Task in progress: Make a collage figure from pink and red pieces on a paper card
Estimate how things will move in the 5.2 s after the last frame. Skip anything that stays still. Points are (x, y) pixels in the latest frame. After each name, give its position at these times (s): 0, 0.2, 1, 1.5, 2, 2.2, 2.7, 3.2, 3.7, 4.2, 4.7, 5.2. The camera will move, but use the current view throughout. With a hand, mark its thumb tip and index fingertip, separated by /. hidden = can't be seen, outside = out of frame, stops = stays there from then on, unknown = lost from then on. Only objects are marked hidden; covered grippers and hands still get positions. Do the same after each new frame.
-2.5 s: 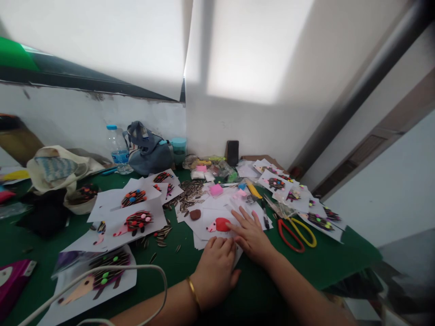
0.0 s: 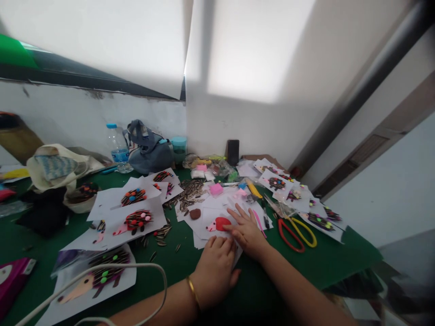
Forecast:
small plastic bag of black clay: (250, 198) (250, 198) (250, 198) (250, 198) (250, 198) (250, 198) (250, 198) (250, 198) (250, 198) (254, 198) (228, 224) (227, 227)
left hand: (242, 273)/(239, 244) (242, 274)/(240, 242) (242, 273)/(238, 245) (242, 273)/(238, 248) (242, 273)/(239, 246) (242, 273)/(239, 245) (242, 272)/(239, 246) (242, 272)/(239, 245) (240, 269)/(240, 247) (241, 267)/(244, 255) (219, 223)/(219, 223) (218, 222)/(216, 230)
right hand: (230, 232)/(223, 227) (228, 235)/(220, 228) (226, 230)/(221, 220) (224, 229)/(220, 215) (230, 227)/(226, 216) (230, 237)/(226, 218) (233, 243)/(227, 225) (240, 228)/(237, 229) (253, 213)/(247, 208) (255, 203)/(253, 192) (228, 226)/(222, 225) (226, 230)/(221, 224)

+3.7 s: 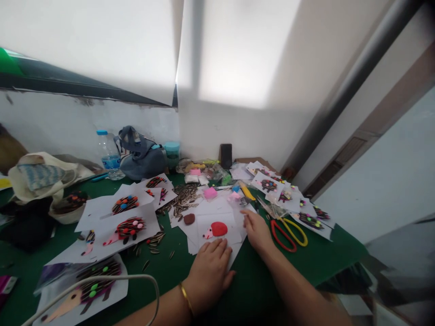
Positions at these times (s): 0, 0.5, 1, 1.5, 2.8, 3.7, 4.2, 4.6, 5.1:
small plastic bag of black clay: (244, 202) (247, 201) (221, 228) (220, 231) (223, 232) (221, 235) (222, 233) (222, 237) (249, 202)
left hand: (235, 273)/(234, 250) (235, 271)/(238, 258) (213, 227)/(212, 228) (212, 227)/(210, 235) (212, 232)/(213, 233) (216, 238)/(220, 235) (211, 231)/(215, 229) (215, 238)/(221, 236) (212, 226)/(210, 220)
right hand: (246, 215)/(241, 211) (248, 206)/(246, 195) (221, 231)/(216, 230) (220, 234)/(215, 228) (227, 226)/(220, 228) (223, 228)/(221, 231) (226, 224)/(225, 228) (223, 227)/(221, 231) (250, 207)/(246, 198)

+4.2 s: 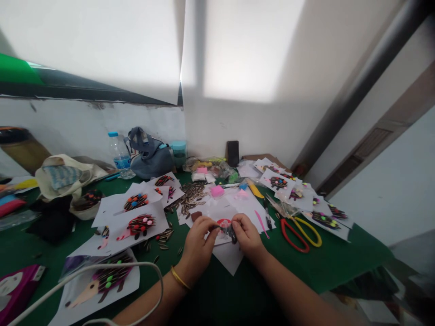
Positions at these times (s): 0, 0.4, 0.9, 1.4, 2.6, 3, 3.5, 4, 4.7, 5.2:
small plastic bag of black clay: (229, 231) (229, 234) (256, 200) stops
white backing paper sheet: (228, 253) (228, 253) (228, 253) (228, 253) (228, 253) (228, 253) (228, 253) (230, 247) (235, 239) (231, 240)
left hand: (218, 229)/(222, 226) (222, 235)/(228, 233) (219, 223)/(217, 218) (223, 226)/(220, 231) (214, 219)/(213, 219) (216, 221)/(219, 231) (221, 225)/(221, 233) (209, 231)/(214, 217) (236, 271)/(242, 257) (238, 274)/(241, 256)
right hand: (233, 222)/(232, 226) (230, 225)/(228, 228) (258, 204)/(254, 196) (239, 222)/(232, 211) (234, 218)/(226, 209) (218, 233)/(213, 224) (224, 229)/(219, 227) (240, 224)/(235, 221) (238, 215)/(234, 213) (237, 229)/(233, 227)

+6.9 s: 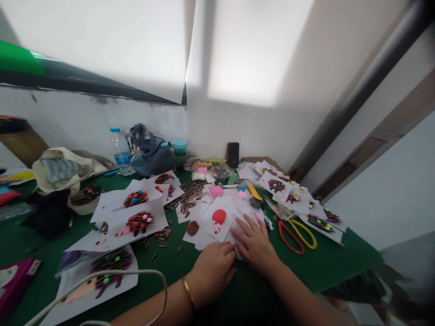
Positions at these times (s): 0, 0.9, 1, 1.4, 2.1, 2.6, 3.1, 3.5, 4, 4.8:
small black clay piece: hidden (235, 228) (235, 228) (239, 228) hidden hidden (237, 227) (238, 225) (228, 237) (228, 240)
left hand: (235, 270)/(239, 256) (234, 270)/(238, 258) (234, 270)/(238, 258) (235, 271)/(239, 258) (235, 271)/(238, 258) (234, 272)/(238, 258) (234, 271)/(239, 258) (234, 268)/(240, 254) (226, 236)/(229, 237) (228, 237)/(230, 241)
right hand: (237, 242)/(230, 232) (240, 239)/(235, 232) (240, 240)/(234, 233) (240, 237)/(236, 223) (232, 250)/(229, 227) (233, 248)/(231, 225) (239, 238)/(238, 219) (240, 227)/(238, 227) (229, 239)/(229, 237) (227, 244)/(226, 241)

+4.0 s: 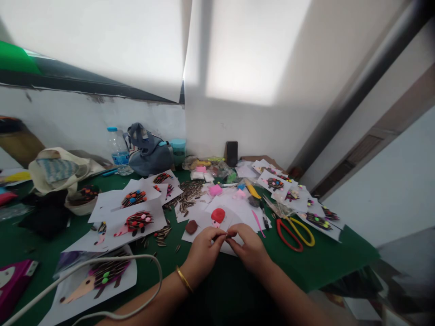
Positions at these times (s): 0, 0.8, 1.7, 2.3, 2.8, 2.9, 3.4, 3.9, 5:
small black clay piece: (227, 235) (227, 239) (236, 214) (228, 216) stops
left hand: (225, 235)/(229, 236) (227, 236)/(229, 240) (226, 239)/(227, 245) (231, 255)/(232, 257) (231, 257)/(232, 258) (231, 257)/(232, 258) (231, 257)/(232, 258) (231, 256)/(232, 258) (231, 254)/(233, 255)
right hand: (228, 238)/(228, 236) (226, 243)/(225, 240) (238, 217)/(236, 215) (231, 216)/(229, 218) (227, 217)/(224, 218) (228, 217)/(224, 217) (233, 224)/(223, 216) (233, 222)/(225, 216) (231, 218)/(226, 216)

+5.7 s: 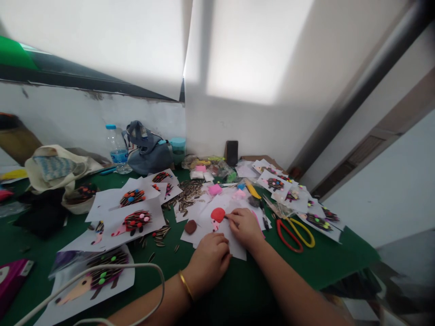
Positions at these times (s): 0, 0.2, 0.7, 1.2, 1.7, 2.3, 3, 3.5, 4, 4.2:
small black clay piece: hidden hidden hidden hidden hidden hidden (227, 237) (225, 236) (234, 225) (232, 225)
left hand: (229, 255)/(231, 258) (229, 255)/(231, 258) (229, 255)/(231, 258) (229, 255)/(230, 258) (229, 255)/(231, 258) (229, 255)/(231, 258) (225, 237)/(230, 236) (226, 233)/(225, 243) (227, 240)/(231, 240) (229, 255)/(233, 248)
right hand: (231, 220)/(224, 215) (231, 221)/(224, 215) (230, 223)/(225, 218) (232, 221)/(226, 216) (233, 222)/(227, 217) (232, 224)/(225, 216) (238, 219)/(230, 209) (227, 235)/(221, 233) (234, 225)/(232, 227) (235, 224)/(232, 225)

